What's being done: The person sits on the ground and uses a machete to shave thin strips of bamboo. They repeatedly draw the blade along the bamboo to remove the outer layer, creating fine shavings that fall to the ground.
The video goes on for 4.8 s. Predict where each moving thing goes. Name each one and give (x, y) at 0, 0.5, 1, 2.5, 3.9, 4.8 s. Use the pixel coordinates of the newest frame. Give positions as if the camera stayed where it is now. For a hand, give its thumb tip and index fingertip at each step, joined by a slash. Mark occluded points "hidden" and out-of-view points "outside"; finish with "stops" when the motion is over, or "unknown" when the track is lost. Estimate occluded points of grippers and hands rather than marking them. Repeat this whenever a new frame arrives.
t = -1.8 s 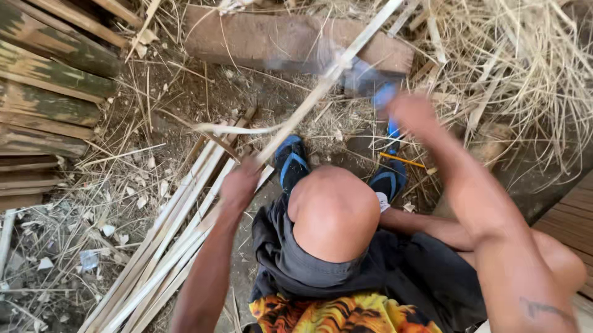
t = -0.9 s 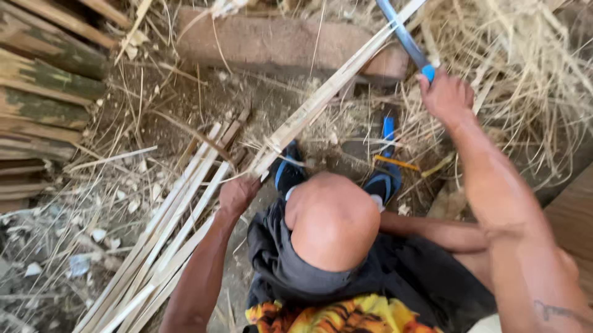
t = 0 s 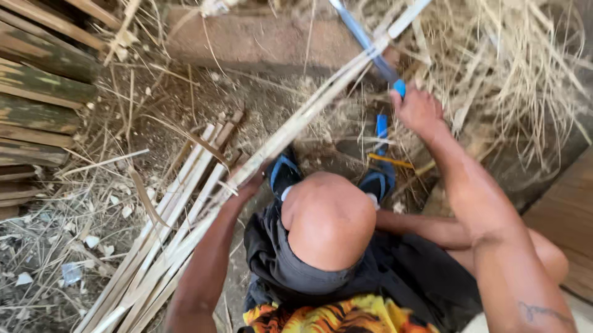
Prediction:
machete with blue handle: (369, 46) (370, 45) (323, 63) (352, 35) (433, 22) (366, 57)
long pale bamboo strip: (236, 180) (229, 155) (238, 181) (237, 176) (256, 180) (177, 264)
split-off bamboo layer: hidden hidden hidden hidden (312, 98) (300, 42)
left hand: (266, 164)/(259, 154) (313, 95)/(296, 76) (312, 111)/(306, 123) (303, 126)/(297, 131) (273, 169)/(269, 164) (275, 112)/(266, 78)
right hand: (394, 92)/(411, 92) (383, 88)/(401, 89) (360, 112)/(374, 113) (382, 91)/(395, 83) (423, 75)/(432, 82) (369, 115)/(373, 118)

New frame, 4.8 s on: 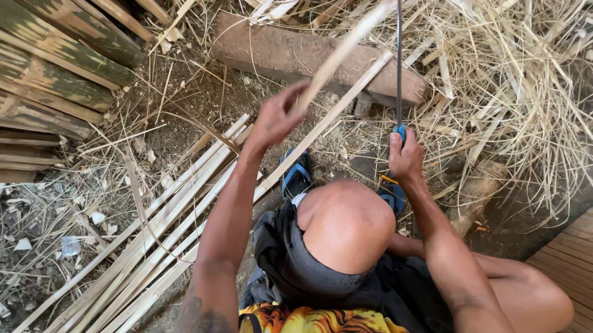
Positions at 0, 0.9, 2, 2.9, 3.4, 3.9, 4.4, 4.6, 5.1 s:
machete with blue handle: (399, 79) (254, 141) (244, 122) (379, 86) (445, 102) (438, 97) (399, 89) (401, 93) (431, 89)
split-off bamboo layer: (338, 56) outside stops
short thin bamboo shaving: (137, 194) (137, 194) (198, 123) (316, 53) (397, 114) (401, 83) (366, 109) (345, 139) (302, 130)
left hand: (306, 116)/(303, 84) (170, 210)/(145, 209) (219, 148)/(189, 152) (316, 84)/(306, 64) (358, 129)/(359, 126) (370, 104)/(367, 104) (358, 122)/(351, 120) (342, 149)/(337, 145) (347, 126)/(350, 125)
right hand: (394, 133)/(397, 137) (297, 164)/(307, 153) (279, 154)/(295, 148) (370, 156)/(377, 151) (419, 163)/(421, 158) (421, 159)/(431, 147) (402, 143)/(403, 147) (402, 151)/(400, 156) (413, 152)/(409, 158)

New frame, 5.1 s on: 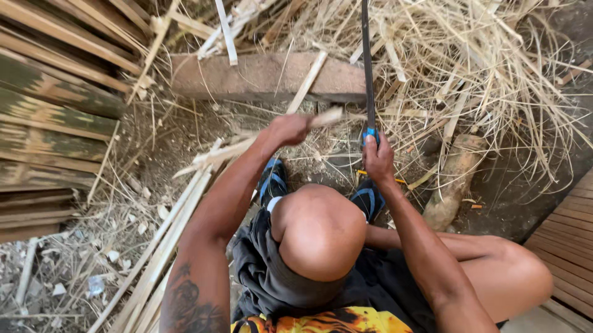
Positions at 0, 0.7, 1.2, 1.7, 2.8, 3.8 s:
machete with blue handle: (368, 74) (357, 65) (316, 95) (312, 102) (311, 109) (338, 81)
long pale bamboo strip: (295, 105) (295, 105) (225, 192) (220, 193) (243, 181) (247, 177)
short thin bamboo shaving: (264, 139) outside hidden hidden hidden hidden
left hand: (304, 126)/(308, 124) (275, 75)/(267, 50) (255, 173)/(247, 168) (256, 180)/(251, 171) (270, 175)/(264, 177) (266, 175)/(268, 183)
right hand: (368, 137)/(368, 144) (359, 136)/(358, 141) (335, 153)/(347, 152) (344, 151)/(354, 140) (347, 145)/(364, 143) (365, 122)/(385, 123)

